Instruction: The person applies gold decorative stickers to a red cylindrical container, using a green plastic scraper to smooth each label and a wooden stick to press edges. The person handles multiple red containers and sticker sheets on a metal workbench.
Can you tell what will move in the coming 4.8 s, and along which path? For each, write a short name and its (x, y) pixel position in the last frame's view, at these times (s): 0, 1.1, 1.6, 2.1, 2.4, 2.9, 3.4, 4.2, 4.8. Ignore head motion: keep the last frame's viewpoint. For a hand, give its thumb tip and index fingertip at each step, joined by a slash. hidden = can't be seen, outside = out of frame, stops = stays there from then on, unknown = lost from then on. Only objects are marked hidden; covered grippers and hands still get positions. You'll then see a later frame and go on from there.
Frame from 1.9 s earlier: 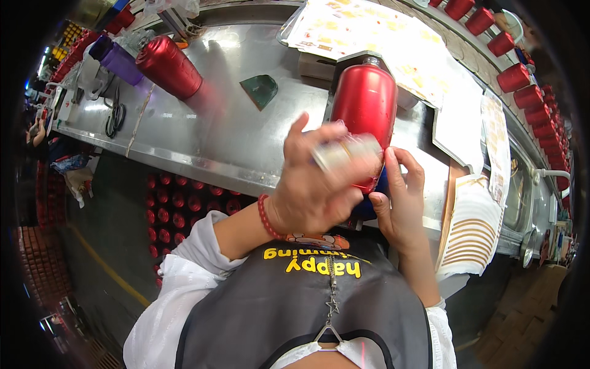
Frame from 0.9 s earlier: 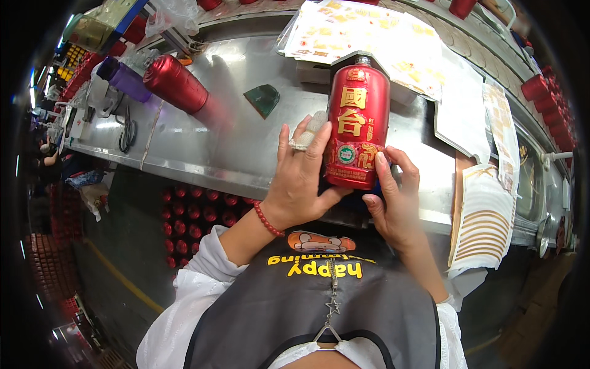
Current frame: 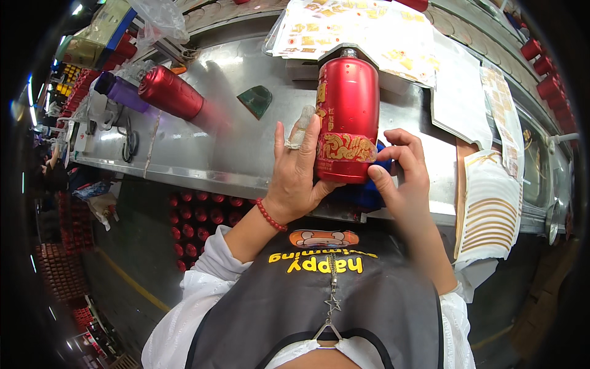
green plastic scraper: (395, 167) (393, 149) (395, 153) (398, 156) (423, 144) (398, 158) (372, 161) (349, 194) (383, 146)
gold patterned sticker band: (348, 148) (362, 149) (346, 148) (352, 149) (353, 150) (350, 149) (339, 147) (348, 148) (347, 147)
left hand: (346, 185)/(314, 119) (363, 147)/(370, 139) (333, 160)/(335, 130) (342, 184)/(338, 144) (346, 182)/(335, 132) (343, 180)/(340, 136) (342, 180)/(329, 121) (349, 178)/(316, 108) (351, 180)/(314, 105)
right hand: (371, 168)/(380, 158) (369, 161)/(375, 156) (370, 151)/(375, 150) (372, 149)/(377, 153) (402, 139)/(408, 119) (399, 143)/(400, 133) (376, 140)/(381, 131) (362, 184)/(354, 165) (371, 175)/(364, 153)

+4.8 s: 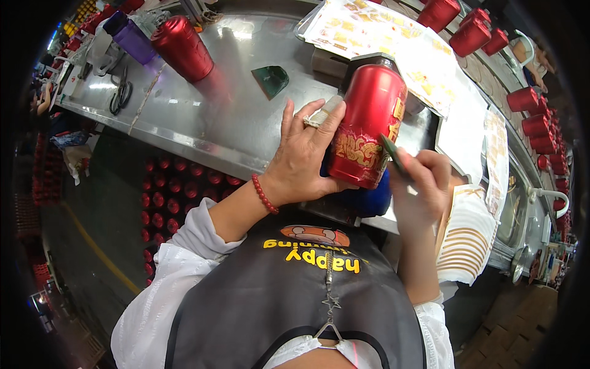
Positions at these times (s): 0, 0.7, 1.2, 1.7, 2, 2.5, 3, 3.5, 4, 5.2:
green plastic scraper: (395, 159) (394, 169) (382, 159) (395, 165) (399, 156) (385, 176) (404, 175) (390, 182) (390, 182) (401, 187)
left hand: (351, 182)/(337, 101) (355, 186)/(338, 102) (357, 183)/(342, 104) (359, 196)/(366, 145) (355, 188)/(349, 123) (355, 180)/(347, 114) (347, 182)/(333, 115) (339, 167)/(329, 111) (346, 160)/(336, 110) (350, 159)/(330, 106)
right hand: (375, 182)/(379, 161) (404, 154)/(399, 155) (387, 138)/(393, 128) (404, 149)/(405, 142) (386, 152)/(396, 142) (380, 171)/(384, 155) (409, 161)/(407, 159) (397, 169)/(396, 165) (396, 166)/(394, 163) (408, 175)/(406, 171)

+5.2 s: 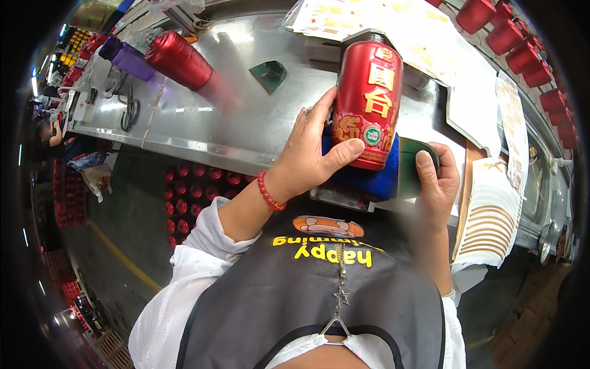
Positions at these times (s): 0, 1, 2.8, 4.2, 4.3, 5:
red bottle with gold characters: (368, 103) (367, 102) (353, 98) (345, 115) (345, 115) (348, 112)
green plastic scraper: (416, 167) (428, 162) hidden hidden hidden hidden
left hand: (356, 142)/(331, 91) (321, 119)/(321, 118) (352, 156)/(328, 90) (333, 177)/(318, 121) (333, 176)/(320, 122) (336, 172)/(320, 113)
right hand: (420, 153)/(419, 149) (439, 151)/(437, 135) (505, 288)/(502, 292) (494, 79)/(494, 76) (494, 77)/(494, 76) (455, 124)/(450, 109)

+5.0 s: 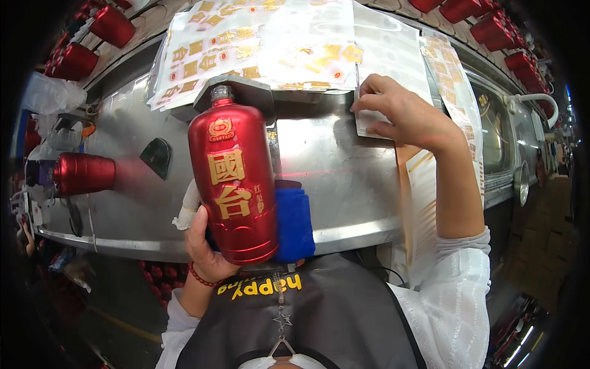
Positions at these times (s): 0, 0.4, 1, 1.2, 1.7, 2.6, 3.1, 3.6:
left hand: (250, 239)/(200, 207) (258, 240)/(208, 203) (255, 237)/(202, 203) (256, 237)/(202, 202) (257, 241)/(206, 205) (239, 241)/(203, 212) (224, 241)/(205, 218) (253, 242)/(207, 212)
right hand: (375, 125)/(365, 109) (372, 128)/(365, 118) (374, 127)/(365, 117) (374, 129)/(373, 118) (376, 127)/(374, 119) (381, 22)/(371, 10) (376, 19)/(371, 12) (356, 8)/(350, 4)

